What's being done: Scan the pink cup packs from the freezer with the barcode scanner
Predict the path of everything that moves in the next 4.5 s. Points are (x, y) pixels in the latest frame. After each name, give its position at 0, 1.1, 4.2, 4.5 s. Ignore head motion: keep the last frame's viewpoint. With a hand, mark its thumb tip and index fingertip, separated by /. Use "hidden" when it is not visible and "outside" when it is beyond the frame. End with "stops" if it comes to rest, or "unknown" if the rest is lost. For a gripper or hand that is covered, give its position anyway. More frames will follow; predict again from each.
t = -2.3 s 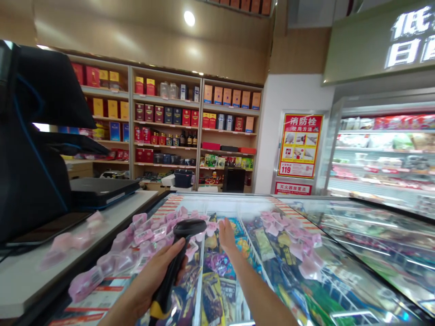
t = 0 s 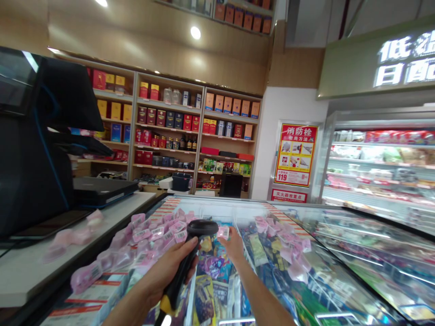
black and yellow barcode scanner: (186, 261) (197, 250) (202, 241) (204, 241)
left hand: (198, 238)/(199, 251) (207, 229)/(207, 246) (208, 230)/(208, 246) (210, 230)/(209, 245)
right hand: (221, 237)/(225, 229) (258, 226)/(266, 220) (256, 214)/(260, 210) (254, 219)/(256, 221)

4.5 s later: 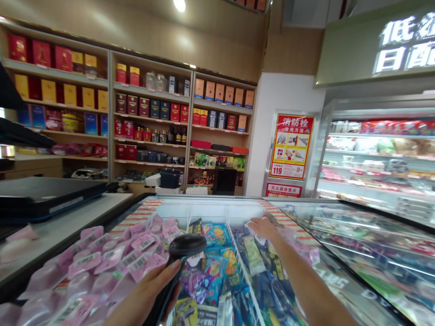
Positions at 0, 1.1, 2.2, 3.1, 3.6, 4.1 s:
black and yellow barcode scanner: (172, 279) outside outside outside outside outside
pink cup pack: (250, 227) (226, 252) hidden hidden hidden hidden
pink cup pack: hidden (258, 254) (258, 254) (247, 252) (228, 248) (226, 251)
left hand: (182, 261)/(182, 282) (160, 319)/outside (164, 288)/(162, 316) (176, 290)/(173, 320) (169, 303)/outside (164, 297)/(165, 323)
right hand: (250, 224)/(251, 225) (223, 263)/(227, 248) unknown

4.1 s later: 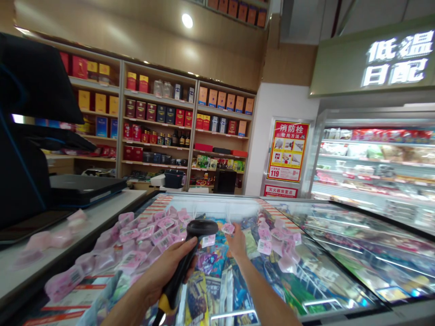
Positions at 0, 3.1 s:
right hand: (229, 233)/(231, 223) (205, 229)/(209, 222)

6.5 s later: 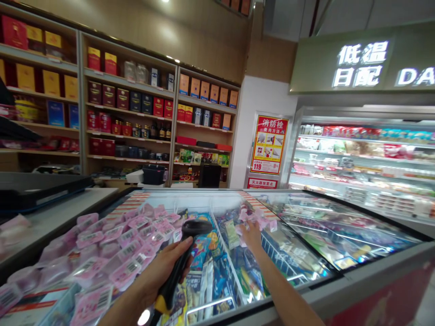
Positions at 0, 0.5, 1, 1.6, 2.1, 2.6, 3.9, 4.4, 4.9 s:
black and yellow barcode scanner: (180, 260) (167, 262) (151, 268) (147, 268) (153, 264) (143, 260) (158, 265) (158, 264) (149, 261)
pink cup pack: hidden (240, 230) (211, 232) (213, 224) (210, 220) (189, 225) hidden hidden hidden
pink cup pack: hidden hidden (228, 225) (228, 225) (228, 225) (228, 225) (221, 222) (214, 217) (201, 222)
left hand: (194, 238)/(191, 254) (180, 239)/(178, 255) (167, 242)/(166, 259) (163, 244)/(162, 263) (167, 241)/(166, 260) (156, 238)/(158, 251) (172, 239)/(172, 259) (173, 239)/(171, 259) (164, 236)/(164, 254)
right hand: (243, 225)/(245, 221) (239, 233)/(245, 239) (212, 236)/(215, 231) (212, 230)/(212, 221) (211, 227)/(211, 216) (196, 217)/(198, 213) (226, 219)/(223, 220) (219, 216)/(215, 218) (207, 219)/(205, 219)

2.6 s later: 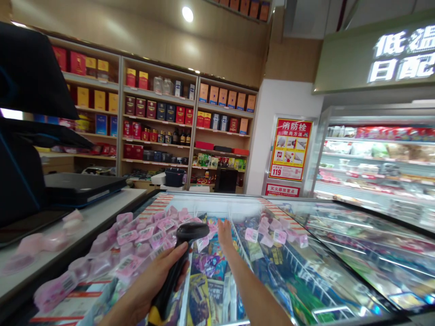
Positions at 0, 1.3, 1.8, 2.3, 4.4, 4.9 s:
black and yellow barcode scanner: (177, 264) (192, 272) (193, 270) (183, 266) (197, 268) (193, 263)
pink cup pack: (251, 235) (245, 231) (238, 225) (224, 228) hidden hidden
pink cup pack: (267, 241) (267, 241) (267, 241) (267, 241) hidden (229, 234)
left hand: (189, 243)/(190, 256) (206, 246)/(204, 267) (206, 246)/(204, 266) (197, 242)/(195, 260) (210, 245)/(211, 264) (205, 242)/(206, 260)
right hand: (219, 222)/(219, 218) (249, 227)/(247, 229) (242, 224)/(239, 225) (230, 225)/(227, 225) unknown

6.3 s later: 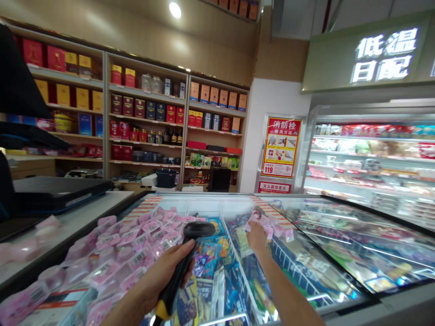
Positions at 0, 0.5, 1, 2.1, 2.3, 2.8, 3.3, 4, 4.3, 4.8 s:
black and yellow barcode scanner: (182, 263) (181, 264) (181, 268) (171, 261) (183, 263) (189, 266) (176, 269) (166, 266) (173, 260) (183, 252)
pink cup pack: (249, 225) (237, 225) (229, 222) hidden hidden hidden hidden hidden hidden hidden
pink cup pack: (268, 232) (268, 232) (268, 232) (268, 232) (263, 232) (252, 232) (222, 230) hidden hidden hidden
left hand: (196, 240)/(195, 256) (195, 241)/(195, 257) (195, 246)/(191, 264) (182, 242)/(182, 260) (197, 243)/(194, 266) (203, 245)/(200, 264) (190, 246)/(191, 262) (180, 243)/(179, 261) (185, 240)/(183, 259) (193, 237)/(191, 255)
right hand: (248, 232)/(249, 221) (240, 230)/(240, 219) (230, 227)/(236, 212) (210, 223)/(218, 214) (251, 227)/(255, 215) (255, 230)/(254, 229) (228, 230)/(226, 232) (206, 225)/(207, 221) (220, 220)/(226, 213) (251, 224)/(247, 218)

